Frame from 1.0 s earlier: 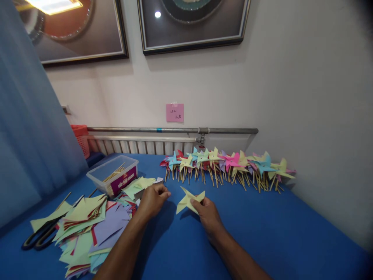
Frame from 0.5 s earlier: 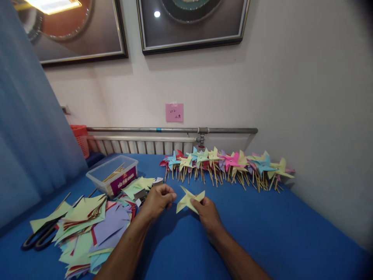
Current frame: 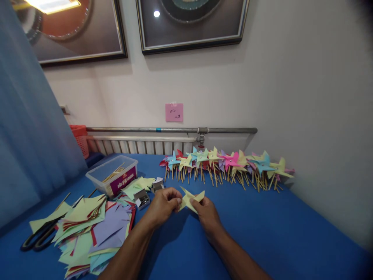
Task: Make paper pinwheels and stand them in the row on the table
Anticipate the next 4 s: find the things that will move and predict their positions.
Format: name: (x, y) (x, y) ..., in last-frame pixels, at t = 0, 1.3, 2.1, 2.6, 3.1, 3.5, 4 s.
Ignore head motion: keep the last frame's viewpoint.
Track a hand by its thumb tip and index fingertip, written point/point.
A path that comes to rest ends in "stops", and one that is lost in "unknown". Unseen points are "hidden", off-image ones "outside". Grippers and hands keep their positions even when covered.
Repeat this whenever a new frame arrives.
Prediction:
left hand: (182, 200)/(181, 200) (190, 201)/(187, 204) (187, 201)/(185, 203) stops

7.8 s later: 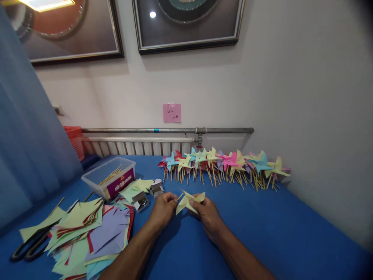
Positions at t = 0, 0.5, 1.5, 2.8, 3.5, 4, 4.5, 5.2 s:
left hand: (180, 199)/(179, 203) (185, 205)/(182, 208) stops

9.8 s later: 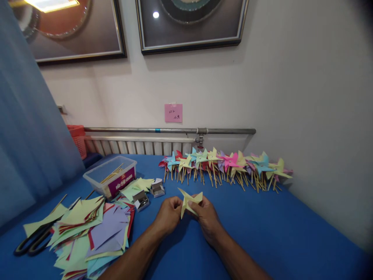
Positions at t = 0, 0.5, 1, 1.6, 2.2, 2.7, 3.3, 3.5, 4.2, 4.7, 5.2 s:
pale yellow paper pinwheel: (189, 201) (191, 199) (194, 198) (195, 195) (193, 184) (193, 185) (195, 186) (190, 186) (175, 159) (185, 159) (164, 159)
thin wooden stick: hidden hidden hidden (183, 207) (187, 201) (188, 201) (188, 202) (184, 202) (170, 169) (164, 168) (158, 167)
left hand: (186, 205)/(182, 210) (185, 205)/(183, 209) (180, 209)/(182, 213) (180, 208)/(181, 212) (190, 206)/(186, 209) (190, 207)/(185, 209) (188, 209)/(186, 210) (184, 207)/(183, 210) (170, 173)/(172, 175) (179, 171)/(180, 171) (156, 170)/(157, 172)
right hand: (188, 199)/(191, 198) (191, 198)/(194, 196) (194, 196)/(197, 194) (196, 193)/(200, 193) (187, 203)/(188, 206) (187, 204)/(189, 207) (188, 205)/(190, 208) (186, 204)/(186, 208) stops

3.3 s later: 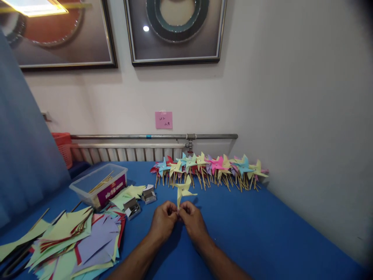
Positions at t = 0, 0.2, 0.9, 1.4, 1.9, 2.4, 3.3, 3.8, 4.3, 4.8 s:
pale yellow paper pinwheel: (184, 189) (180, 189) (165, 164) (175, 164) (155, 165) (158, 169) stops
purple paper square: (96, 239) (96, 239) (96, 239) (96, 239) (96, 239) (96, 239) (96, 239) (101, 232) (87, 219) (180, 189)
thin wooden stick: (178, 205) (175, 206) (161, 174) (155, 173) (149, 173) hidden hidden hidden hidden hidden
left hand: (178, 212)/(176, 214) (175, 210)/(173, 213) (161, 179)/(163, 180) (169, 176)/(170, 176) (148, 176)/(148, 178) (150, 177)/(151, 178) (115, 275)/(119, 273) (89, 250)/(93, 247) (76, 231)/(79, 233) (169, 189)/(165, 192)
right hand: (178, 208)/(180, 211) (176, 207)/(176, 211) (175, 208)/(175, 213) (178, 206)/(176, 210) (177, 206)/(177, 213) (177, 206)/(176, 212) (176, 206)/(176, 213) (176, 206)/(176, 212) (176, 206)/(176, 212) (193, 191)/(177, 193)

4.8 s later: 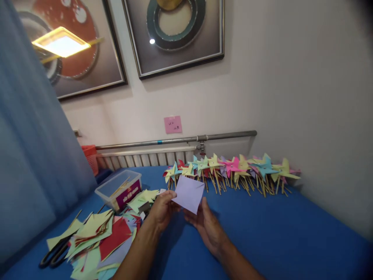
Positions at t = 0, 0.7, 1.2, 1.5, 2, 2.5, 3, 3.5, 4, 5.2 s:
purple paper square: (189, 194) (196, 203) (192, 206) (192, 207) (195, 208) (196, 208) (191, 211) (182, 208) (186, 210) (190, 212)
left hand: (177, 194)/(174, 197) (184, 200)/(182, 206) (183, 201)/(180, 201) (182, 201)/(182, 203) (184, 206)/(191, 207) (188, 209)/(192, 207) (189, 208)/(185, 211) (182, 204)/(178, 207) (186, 208)/(181, 210) (190, 208)/(186, 212)
right hand: (202, 196)/(187, 198) (195, 201)/(195, 200) (191, 204)/(190, 202) (190, 205)/(189, 205) (194, 200)/(191, 209) (191, 205)/(189, 205) (188, 209)/(186, 212) (191, 207)/(190, 194) (186, 209)/(187, 213) (190, 214)/(192, 217)

